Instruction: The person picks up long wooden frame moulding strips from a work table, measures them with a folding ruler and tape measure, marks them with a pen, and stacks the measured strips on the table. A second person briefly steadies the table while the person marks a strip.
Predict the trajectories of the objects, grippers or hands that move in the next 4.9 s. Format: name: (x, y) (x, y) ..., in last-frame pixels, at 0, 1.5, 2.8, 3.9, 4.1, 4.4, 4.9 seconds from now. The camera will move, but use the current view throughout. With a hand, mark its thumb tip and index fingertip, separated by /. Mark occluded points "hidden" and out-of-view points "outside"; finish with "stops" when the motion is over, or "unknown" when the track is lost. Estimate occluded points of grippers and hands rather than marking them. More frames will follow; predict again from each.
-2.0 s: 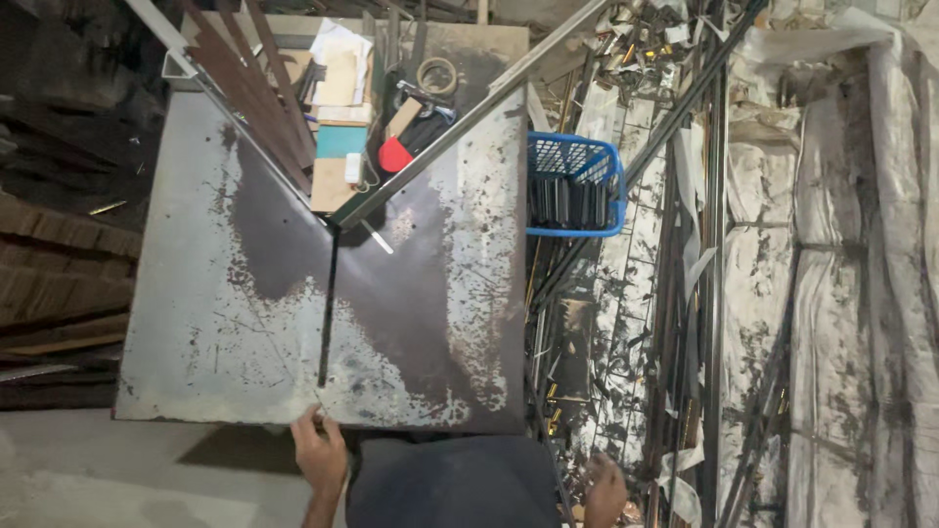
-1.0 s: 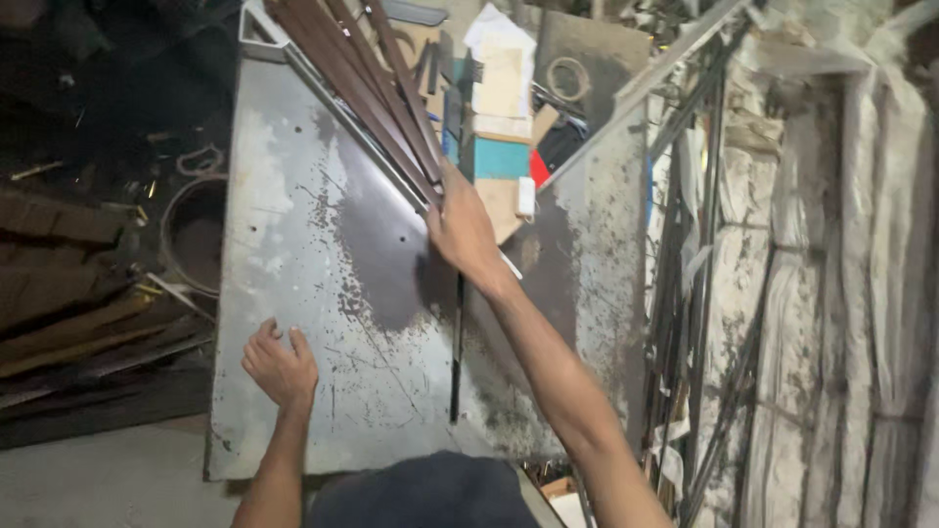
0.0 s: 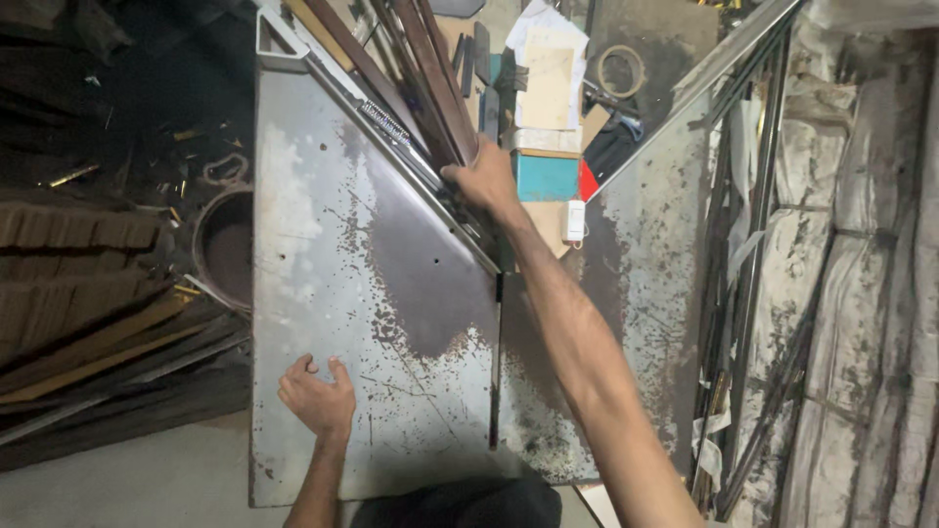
bundle of brown and black moulding strips: (433, 81) (407, 268) (450, 301) (284, 290) (299, 276) (331, 293) (404, 282)
left hand: (334, 358)/(305, 354) (425, 361)/(442, 338) (436, 377)/(447, 332) (357, 353)/(350, 348) (371, 337)/(361, 333) (402, 332)/(389, 328) (474, 370)/(458, 365)
right hand: (445, 170)/(466, 147) (454, 416)/(463, 390) (436, 425)/(465, 373) (612, 456)/(616, 437) (640, 488)/(645, 476) (615, 478)/(618, 467) (705, 424)/(719, 417)

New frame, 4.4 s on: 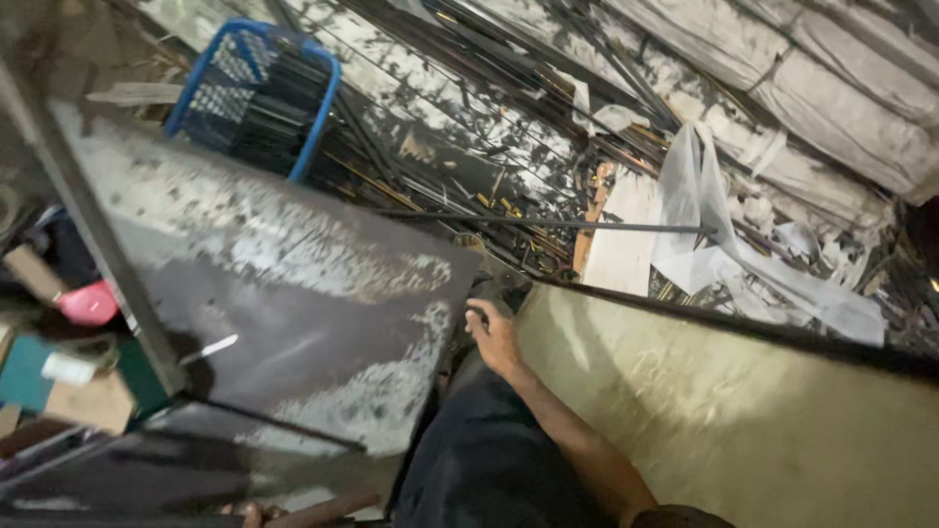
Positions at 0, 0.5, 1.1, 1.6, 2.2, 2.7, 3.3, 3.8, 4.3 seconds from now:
bundle of brown and black moulding strips: (191, 516) (194, 443) (232, 427) hidden hidden (213, 354) (160, 449) (238, 450) (256, 466)
left hand: (241, 472)/(242, 476) (300, 418)/(297, 426) (287, 393)/(279, 402) unknown
right hand: (468, 310)/(468, 298) (458, 195)/(469, 170) (464, 233)/(461, 221) (539, 217)/(545, 212) (552, 201)/(555, 195) (411, 356)/(356, 304) (323, 434)/(301, 406) (366, 413)/(336, 389) (364, 432)/(339, 414)

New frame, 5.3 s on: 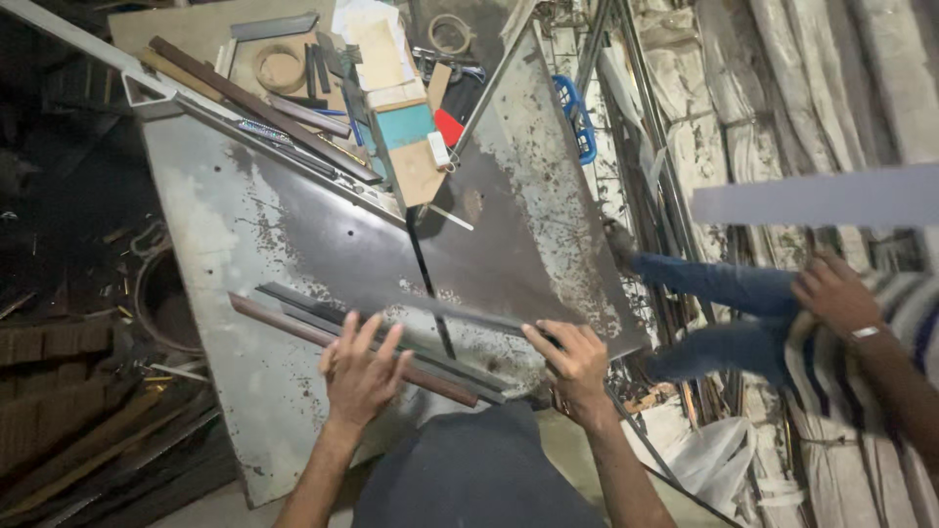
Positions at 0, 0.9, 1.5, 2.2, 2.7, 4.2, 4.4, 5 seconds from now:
red tape measure: (448, 126) (448, 126) (455, 121) (434, 317) (467, 352) (486, 379) (417, 367) (385, 415)
long dark moulding strip: (477, 318) (290, 306) (292, 322) (389, 295) (239, 296) (178, 346) (186, 395) (413, 295)
bundle of brown and black moulding strips: (374, 352) (350, 334) stops
left hand: (408, 353)/(397, 323) (319, 337)/(323, 329) (337, 350)/(335, 348) (420, 335)/(411, 324) (328, 319)/(338, 332) (174, 369)/(201, 335) (169, 400)/(188, 374) (384, 363)/(364, 344)
right hand: (543, 352)/(527, 326) (496, 195)/(501, 172) (450, 144)/(458, 112) (434, 329)/(424, 298) (447, 355)/(449, 340) (458, 388)/(465, 356) (408, 389)/(411, 371) (401, 334)/(393, 323)

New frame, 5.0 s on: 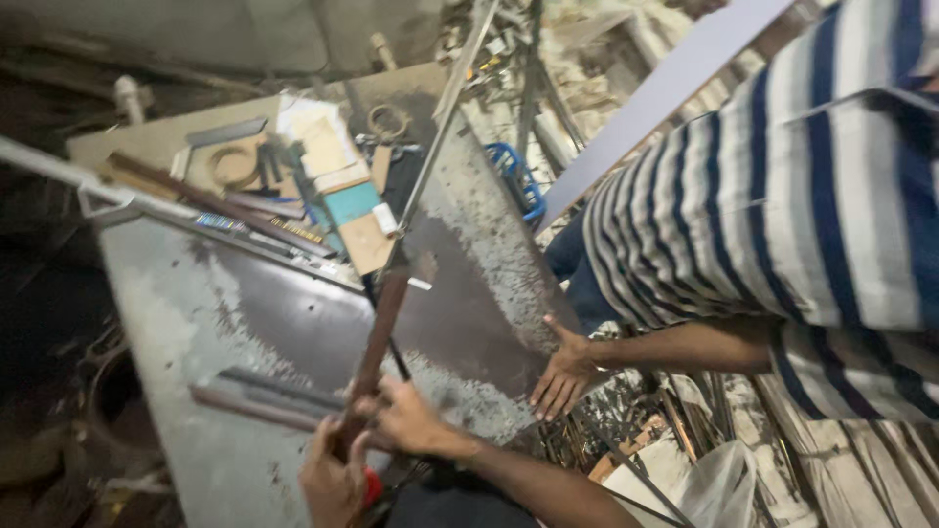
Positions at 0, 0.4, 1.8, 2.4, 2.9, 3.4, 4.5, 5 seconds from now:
long dark moulding strip: (374, 359) (429, 335) (400, 291) (405, 295) (404, 290) (406, 283) (409, 263) (416, 235)
small moulding offcut: hidden hidden hidden hidden hidden (364, 333) (338, 337) (341, 336)
left hand: (353, 433)/(331, 417) (377, 437)/(378, 436) (364, 339)/(360, 333) (359, 347)/(358, 343) (358, 348)/(355, 347) (356, 349)/(350, 352) (334, 356)/(328, 362) (336, 353)/(330, 358)
right hand: (364, 399)/(357, 390) (446, 289)/(444, 289) (407, 284)/(415, 231) (412, 284)/(410, 239) (407, 288)/(411, 235) stops

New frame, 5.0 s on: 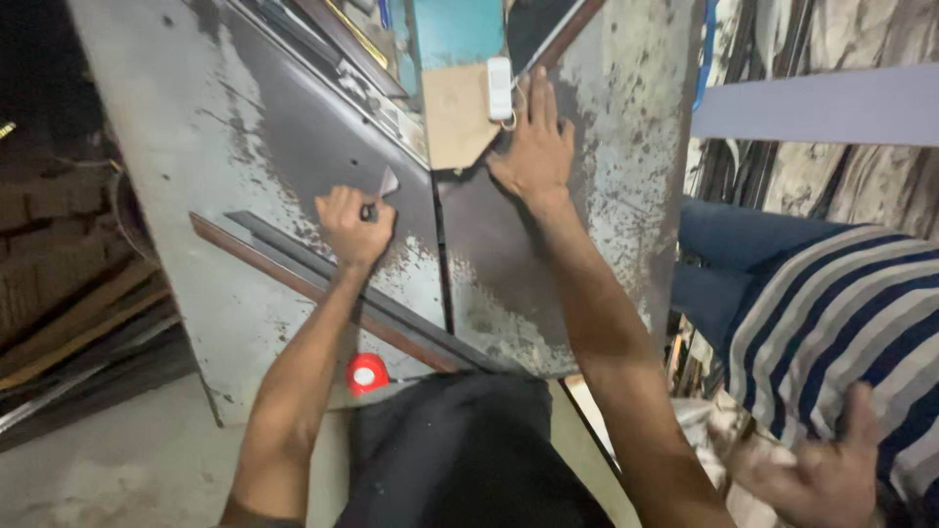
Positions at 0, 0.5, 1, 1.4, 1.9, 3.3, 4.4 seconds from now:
red tape measure: (367, 374) (367, 374) (367, 374) (354, 361) (398, 358) (426, 450) (478, 473)
long dark moulding strip: (534, 76) (588, 208) (214, 274) (95, 282) (352, 255) outside (129, 372)
left hand: (377, 200)/(368, 207) (431, 342)/(432, 324) (285, 306)/(309, 272) (218, 347)/(237, 326) (362, 348)/(357, 336) (55, 425)/(81, 345) outside/(54, 343)
right hand: (487, 155)/(526, 82) (587, 213)/(593, 195) (408, 370)/(406, 342) (365, 363)/(345, 352) (375, 368)/(380, 343) (391, 445)/(394, 440) (454, 453)/(459, 445)

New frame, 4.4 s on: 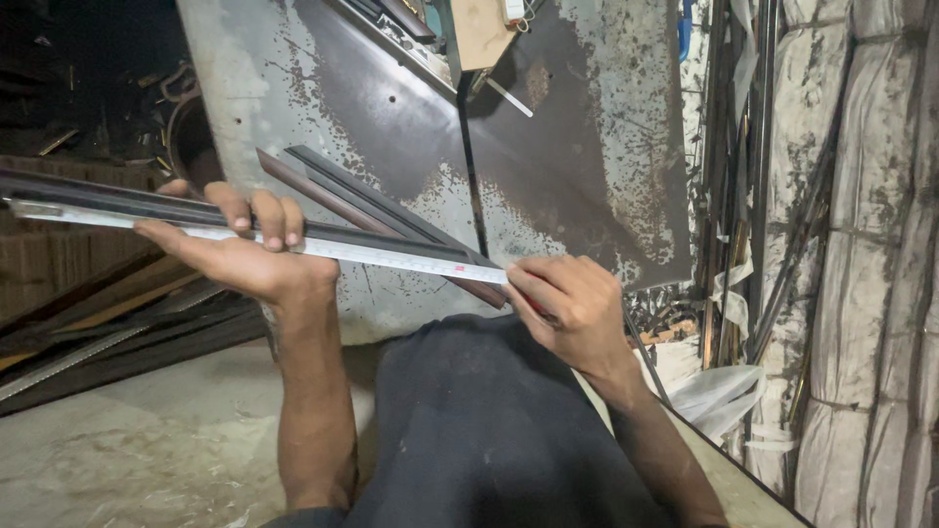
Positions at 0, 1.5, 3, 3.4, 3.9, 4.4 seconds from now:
red tape measure: (531, 301) (516, 287) (545, 301) (563, 310) (551, 321) (557, 326)
long dark moulding strip: (235, 220) (304, 186) (215, 281) (250, 289) (247, 310) (254, 314)
left hand: (135, 235)/(184, 185) (348, 232)/(388, 205) (3, 323)/(67, 253) (25, 304)/(82, 307) (10, 316)/(49, 330) (45, 307)/(72, 330)
right hand: (507, 287)/(512, 273) (499, 288)/(500, 257) (519, 304)/(525, 280) (525, 309)/(525, 289) (520, 328)/(505, 298) (526, 334)/(510, 304)

